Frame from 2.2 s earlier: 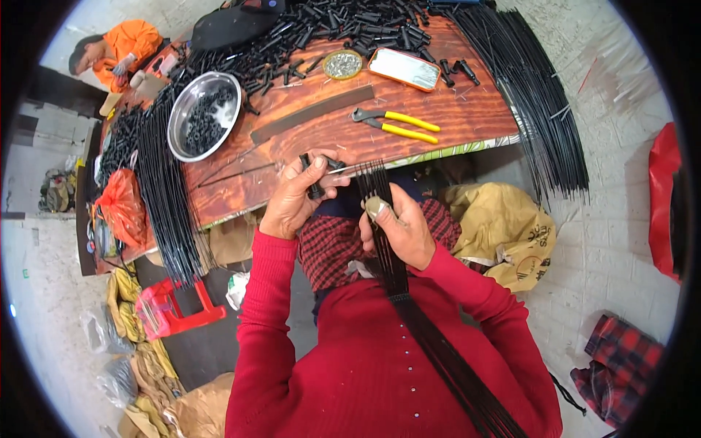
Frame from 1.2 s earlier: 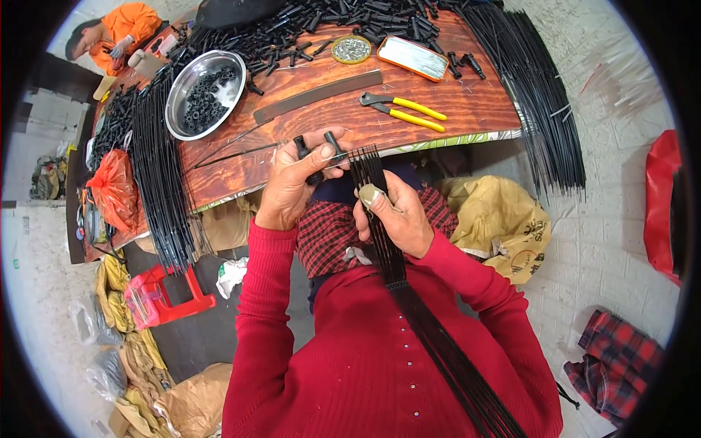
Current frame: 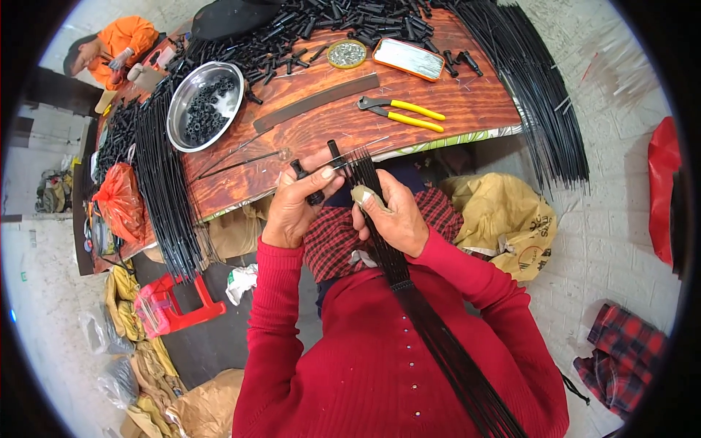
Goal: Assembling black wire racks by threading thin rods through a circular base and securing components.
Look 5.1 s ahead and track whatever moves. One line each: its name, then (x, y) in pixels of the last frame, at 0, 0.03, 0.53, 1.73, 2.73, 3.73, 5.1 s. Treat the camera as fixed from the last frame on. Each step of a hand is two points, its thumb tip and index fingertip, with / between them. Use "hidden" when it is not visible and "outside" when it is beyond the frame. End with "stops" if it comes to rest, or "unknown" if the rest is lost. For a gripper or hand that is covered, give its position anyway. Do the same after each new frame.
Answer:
short black plastic hub: (335, 153) (335, 153) (330, 155) (331, 157) (318, 162) (328, 158) (326, 162)
black plastic sleeve: (306, 182) (305, 182) (307, 186) (308, 187) (294, 193) (288, 193) (291, 160)
thin silver wire: (355, 152) (354, 152) (349, 155) (346, 155) (333, 162) (324, 166) (338, 169)
left hand: (326, 168)/(330, 149) (327, 170)/(330, 149) (333, 173)/(333, 155) (333, 175)/(331, 161) (318, 181)/(318, 162) (304, 172)/(307, 169) (290, 162)/(298, 132)
right hand: (358, 192)/(353, 185) (358, 192)/(352, 185) (354, 193)/(349, 190) (350, 185)/(342, 193) (345, 189)/(333, 203) (348, 176)/(329, 173) (344, 181)/(329, 178)

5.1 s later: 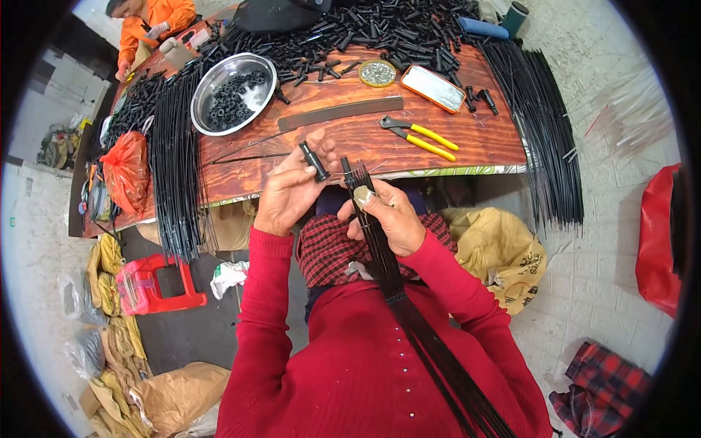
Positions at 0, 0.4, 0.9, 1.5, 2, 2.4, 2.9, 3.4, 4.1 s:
short black plastic hub: (347, 170) (336, 173) (336, 176) stops
black plastic sleeve: (313, 161) (316, 145) (318, 148) (324, 152) stops
thin silver wire: (357, 177) (349, 178) (348, 178) (344, 179) stops
left hand: (313, 162)/(324, 136) (313, 152)/(322, 121) (315, 152)/(318, 124) (323, 161)/(329, 132) (324, 165)/(326, 134) (319, 161)/(322, 139) (322, 157)/(325, 136) stops

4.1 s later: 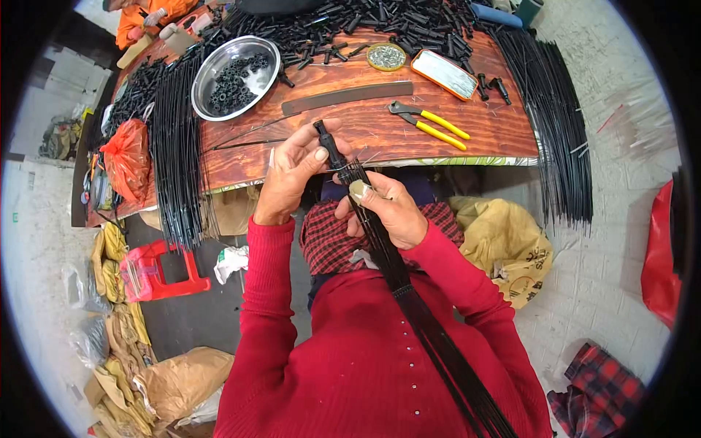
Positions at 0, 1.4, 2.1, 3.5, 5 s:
bundle of thin black rods: (402, 290) (403, 289) (404, 287) (405, 291) (330, 134)
short black plastic hub: (342, 169) (340, 167) (345, 165) (337, 173) (334, 78)
black plastic sleeve: (329, 142) (326, 144) (331, 140) (323, 149) (329, 57)
thin silver wire: (348, 168) (353, 165) (360, 157) (349, 167) (360, 69)
left hand: (329, 148)/(335, 123) (338, 174)/(333, 124) (341, 166)/(332, 120) (322, 164)/(326, 135) (322, 86)/(320, 78)
right hand: (357, 185)/(339, 180) (356, 182)/(339, 182) (356, 180)/(341, 179) (351, 190)/(335, 182) (332, 95)/(335, 78)

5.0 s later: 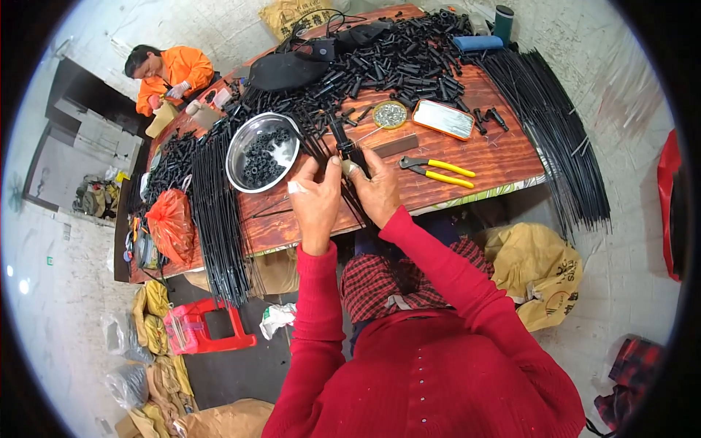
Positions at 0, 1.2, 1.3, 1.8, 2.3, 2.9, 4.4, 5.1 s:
bundle of thin black rods: (350, 197) (347, 205) (348, 206) (346, 206) (353, 209) (360, 211) (364, 219) (369, 223)
short black plastic hub: (346, 148) (340, 158) (341, 160) (339, 160) (343, 161) (346, 162) (350, 166) (354, 169)
black plastic sleeve: (338, 130) (331, 142) (331, 143) (330, 144) (331, 145) (334, 146) (339, 151) (344, 152)
thin silver wire: (366, 136) hidden hidden hidden (362, 157) (366, 154) (370, 156) (373, 159)
left hand: (337, 158)/(335, 150) (340, 167)/(331, 156) (338, 167)/(327, 154) (337, 164)/(333, 153) (338, 165)/(332, 153) (338, 164)/(335, 151) (341, 172)/(335, 157) (350, 177)/(341, 156)
right hand: (347, 163)/(347, 147) (347, 181)/(350, 152) (347, 182)/(351, 151) (347, 184)/(350, 152) (360, 183)/(359, 169) (362, 178)/(360, 172) (360, 180)/(362, 180) (364, 183)/(368, 181)

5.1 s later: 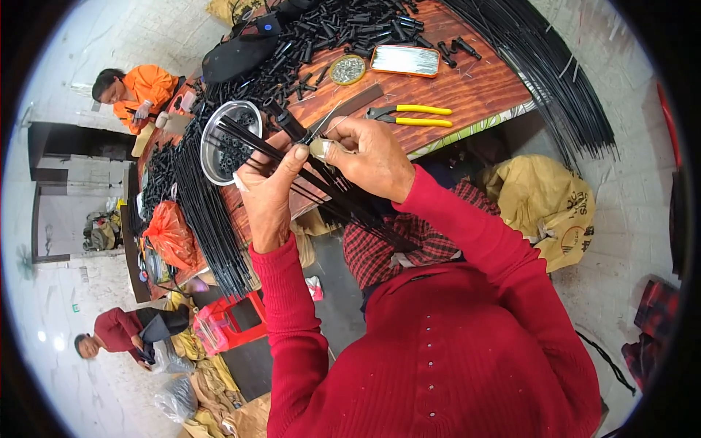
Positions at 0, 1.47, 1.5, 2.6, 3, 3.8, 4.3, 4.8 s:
short black plastic hub: (305, 138) (300, 155) (299, 158) (300, 141) (303, 134) (303, 133) (311, 132) (306, 144)
black plastic sleeve: (289, 124) (280, 142) (279, 144) (281, 126) (286, 121) (287, 120) (294, 119) (288, 129)
thin silver wire: (322, 123) (319, 135) (318, 138) (320, 130) (323, 122) (323, 122) (328, 119) (321, 128)
left hand: (300, 148)/(289, 128) (296, 169)/(291, 139) (297, 171)/(293, 140) (294, 148)/(289, 131) (295, 141)/(289, 123) (296, 140)/(292, 126) (302, 140)/(298, 127) (301, 158)/(291, 142)
right hand: (317, 150)/(324, 147) (314, 167)/(318, 164) (314, 169)/(317, 166) (318, 159)/(322, 152) (328, 152)/(324, 149) (322, 151)/(322, 148) (324, 153)/(325, 150) (321, 165)/(327, 162)

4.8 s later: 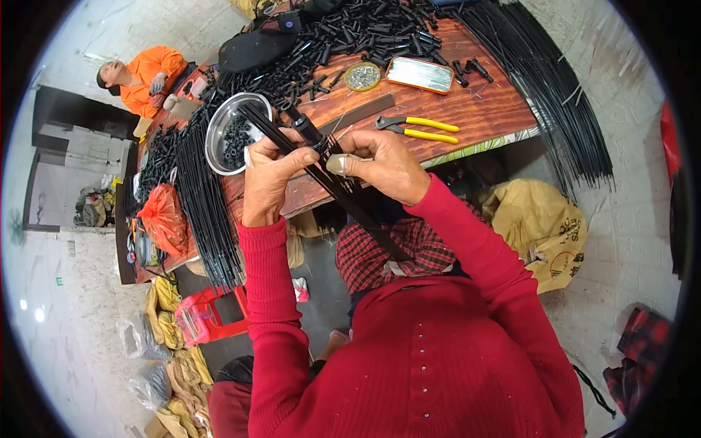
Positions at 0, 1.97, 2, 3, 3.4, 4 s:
bundle of thin black rods: (334, 184) (332, 190) (332, 191) (323, 192) (324, 188) (329, 186)
short black plastic hub: (319, 142) (316, 142) (316, 143) (303, 144) (307, 141) (312, 136)
black plastic sleeve: (303, 126) (303, 121) (303, 122) (288, 127) (292, 123) (297, 118)
left hand: (312, 155)/(304, 139) (316, 160)/(311, 133) (317, 159)/(311, 132) (304, 152)/(294, 126) (308, 149)/(304, 126) (314, 146)/(306, 124)

